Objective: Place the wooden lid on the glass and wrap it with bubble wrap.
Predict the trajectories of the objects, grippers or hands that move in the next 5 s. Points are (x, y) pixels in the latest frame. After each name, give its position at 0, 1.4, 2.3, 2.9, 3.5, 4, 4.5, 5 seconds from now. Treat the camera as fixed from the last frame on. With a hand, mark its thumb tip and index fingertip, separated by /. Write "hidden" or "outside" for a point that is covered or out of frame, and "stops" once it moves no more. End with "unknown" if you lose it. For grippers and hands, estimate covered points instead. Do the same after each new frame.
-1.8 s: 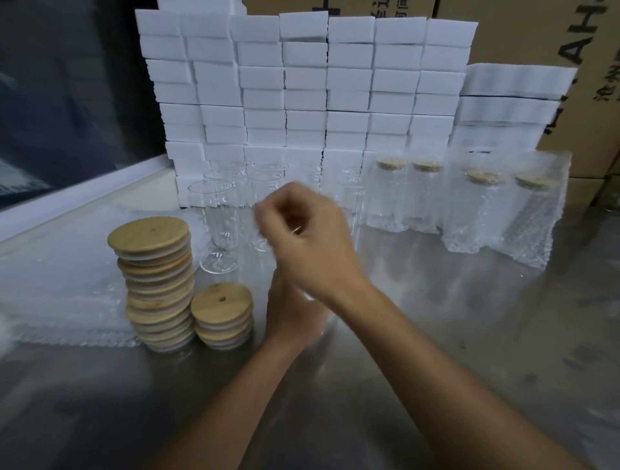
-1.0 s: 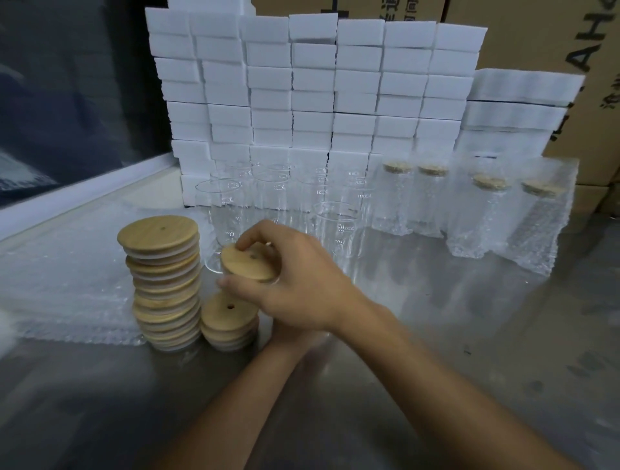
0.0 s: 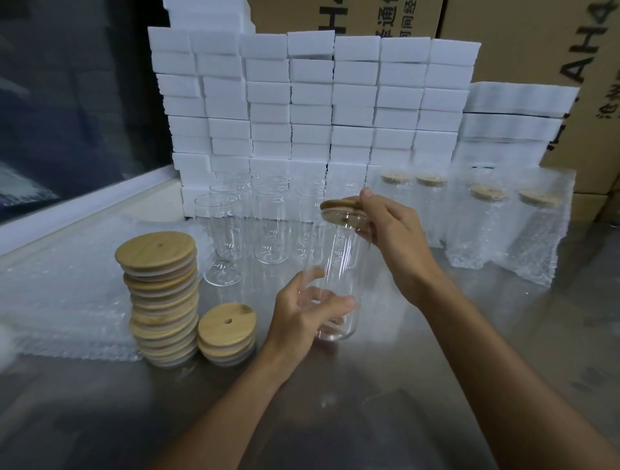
clear drinking glass: (339, 276) (351, 280) (320, 290) (335, 285) (337, 279) (338, 278) (338, 277) (341, 274)
round wooden lid: (346, 210) (362, 214) (320, 231) (342, 228) (345, 227) (345, 227) (345, 227) (350, 225)
bubble wrap bag: hidden hidden hidden hidden hidden hidden (98, 289) (148, 225)
left hand: (352, 301)/(332, 270) (366, 289)/(360, 282) (351, 306)/(305, 266) (320, 232)/(297, 178) (207, 198)/(205, 203) (192, 219)/(181, 221) (161, 237)/(165, 242) (187, 169)/(192, 170)
right hand: (363, 191)/(337, 207) (353, 197)/(342, 212) (292, 236)/(309, 213) (308, 244)/(332, 210) (314, 243)/(338, 210) (314, 243)/(340, 210) (313, 244)/(338, 211) (316, 239)/(353, 199)

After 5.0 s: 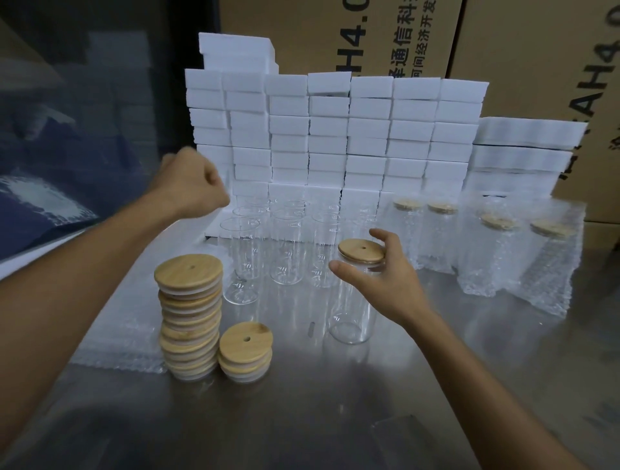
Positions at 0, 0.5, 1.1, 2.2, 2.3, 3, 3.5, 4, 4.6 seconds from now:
clear drinking glass: (354, 298) (355, 303) (355, 303) (355, 303) (353, 298) (384, 223) (364, 238) (359, 249) (349, 270)
round wooden lid: (362, 252) (367, 252) (367, 252) (367, 252) (361, 251) (423, 181) (408, 220) (390, 208) (368, 222)
bubble wrap bag: (179, 247) (329, 234) (323, 324) (297, 262) (302, 264) (292, 272) (288, 276) (308, 272) (329, 282)
left hand: (216, 197)/(220, 198) (359, 235)/(349, 241) (344, 233)/(335, 250) (264, 244)/(286, 239) (269, 246)/(298, 245) (323, 305)/(320, 268) (342, 300)/(334, 256) (331, 299)/(318, 247) (331, 301)/(318, 254)
right hand: (330, 265)/(366, 226) (381, 181)/(368, 205) (343, 246)/(345, 240) (335, 263)/(367, 228) (331, 287)/(360, 250) (366, 212)/(354, 228) (362, 218)/(340, 249) (330, 265)/(355, 240) (371, 226)/(349, 257)

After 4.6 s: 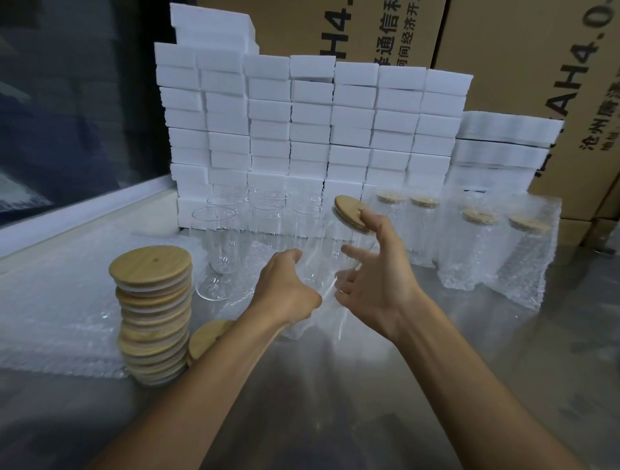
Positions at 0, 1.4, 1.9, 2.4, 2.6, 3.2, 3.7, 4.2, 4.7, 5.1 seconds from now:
clear drinking glass: (331, 264) (324, 303) (329, 298) (334, 293) (333, 293) (362, 276) (411, 259) (435, 248) (438, 248) (435, 253)
round wooden lid: (353, 213) (325, 267) (328, 253) (342, 247) (341, 246) (371, 236) (421, 225) (445, 217) stops
bubble wrap bag: (310, 276) (327, 290) (332, 286) (331, 284) (331, 283) (360, 265) (411, 250) (437, 242) (438, 243) (435, 249)
left hand: (312, 297)/(299, 247) (306, 241)/(330, 210) (325, 235)/(321, 237) (304, 219)/(304, 229) (311, 213)/(297, 218) (332, 259)/(307, 245) (345, 328)/(340, 321) stops
right hand: (355, 217)/(331, 250) (351, 224)/(370, 245) (373, 213)/(369, 229) (329, 341)/(321, 280) (331, 347)/(324, 294) (346, 321)/(358, 279) (383, 282)/(418, 278) (409, 267)/(449, 273) (424, 268)/(456, 273) (337, 272)/(343, 275)

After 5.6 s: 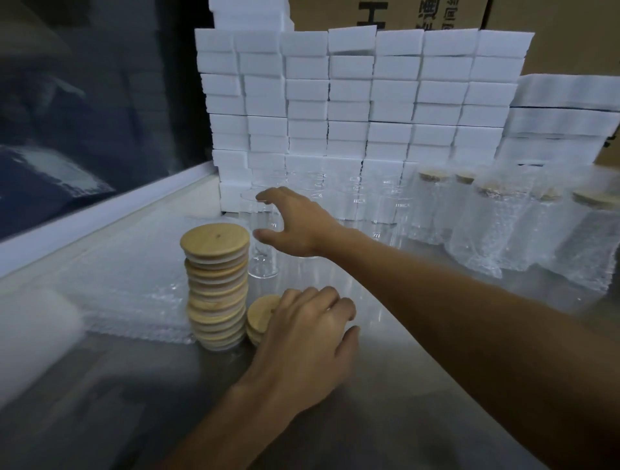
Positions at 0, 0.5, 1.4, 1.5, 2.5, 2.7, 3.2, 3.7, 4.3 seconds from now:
clear drinking glass: (263, 235) (305, 250) (351, 269) stops
round wooden lid: (263, 312) (276, 296) (295, 259) (291, 257) (297, 261) (299, 261) (302, 246) (321, 184) (392, 182)
left hand: (358, 326)/(354, 318) (303, 346)/(301, 348) (312, 289)/(309, 292) (308, 283)/(305, 284) (304, 262)/(291, 259) (308, 266)/(298, 260) (316, 243)/(297, 236) (337, 185)/(320, 177) (398, 241)/(337, 193)
right hand: (257, 230)/(258, 194) (286, 223)/(303, 225) (334, 251)/(360, 228) (333, 253)/(360, 223) (335, 254)/(359, 219) (335, 254)/(359, 220) (340, 247)/(359, 212) (371, 208)/(380, 173) (392, 188)/(397, 187)

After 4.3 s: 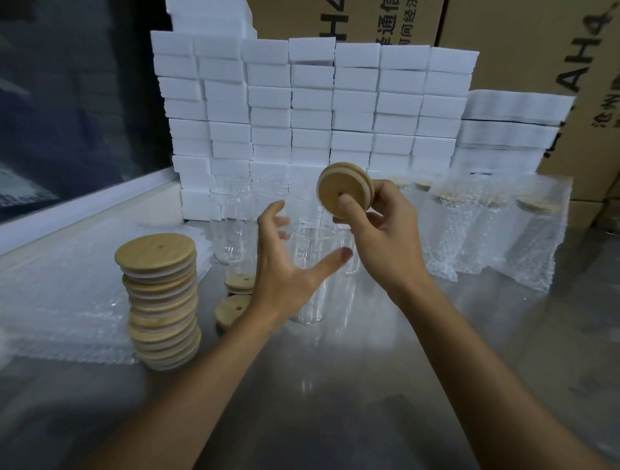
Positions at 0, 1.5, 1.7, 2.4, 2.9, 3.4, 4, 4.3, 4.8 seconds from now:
clear drinking glass: (312, 271) (317, 280) (316, 284) (322, 278) (327, 290) (329, 291) stops
round wooden lid: (345, 190) (349, 218) (353, 223) (355, 230) (355, 224) (343, 231) stops
left hand: (348, 249)/(290, 201) (356, 274)/(350, 263) (362, 282)/(344, 255) (366, 289)/(333, 251) (360, 262)/(358, 266) (353, 273)/(331, 236) (158, 141)/(164, 155) (130, 179)/(133, 186) (131, 263)/(119, 268)
right hand: (342, 196)/(347, 196) (344, 204)/(326, 200) (343, 208)/(330, 211) (339, 211)/(334, 221) (348, 204)/(333, 213) (308, 238)/(339, 218) (307, 247)/(339, 219) (308, 247)/(338, 220) (306, 248)/(334, 223)

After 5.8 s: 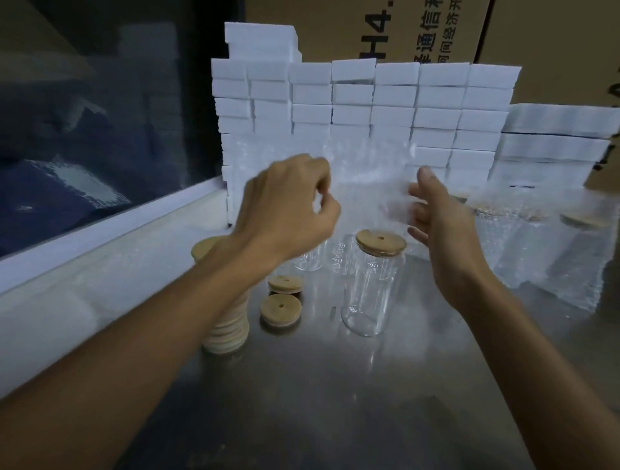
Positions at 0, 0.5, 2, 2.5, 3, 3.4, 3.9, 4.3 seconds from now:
clear drinking glass: (371, 291) (371, 291) (371, 291) (411, 228) (391, 205) (394, 199) (386, 217) (371, 244)
round wooden lid: (380, 242) (380, 242) (380, 242) (445, 186) (439, 179) (444, 171) (415, 163) (385, 195)
bubble wrap bag: (334, 179) (358, 237) (333, 251) (329, 244) (333, 253) (342, 264) (347, 270) (349, 263)
left hand: (328, 194)/(324, 195) (360, 229)/(357, 240) (303, 233)/(333, 228) (313, 257)/(321, 226) (345, 274)/(351, 236) (346, 282)/(366, 228) (345, 277)/(345, 220) (347, 271)/(341, 226)
right hand: (421, 171)/(395, 187) (369, 228)/(383, 222) (376, 238)/(387, 217) (384, 226)/(387, 232) (412, 170)/(360, 213) (415, 174)/(355, 210) (368, 209)/(359, 207) (340, 258)/(359, 217)

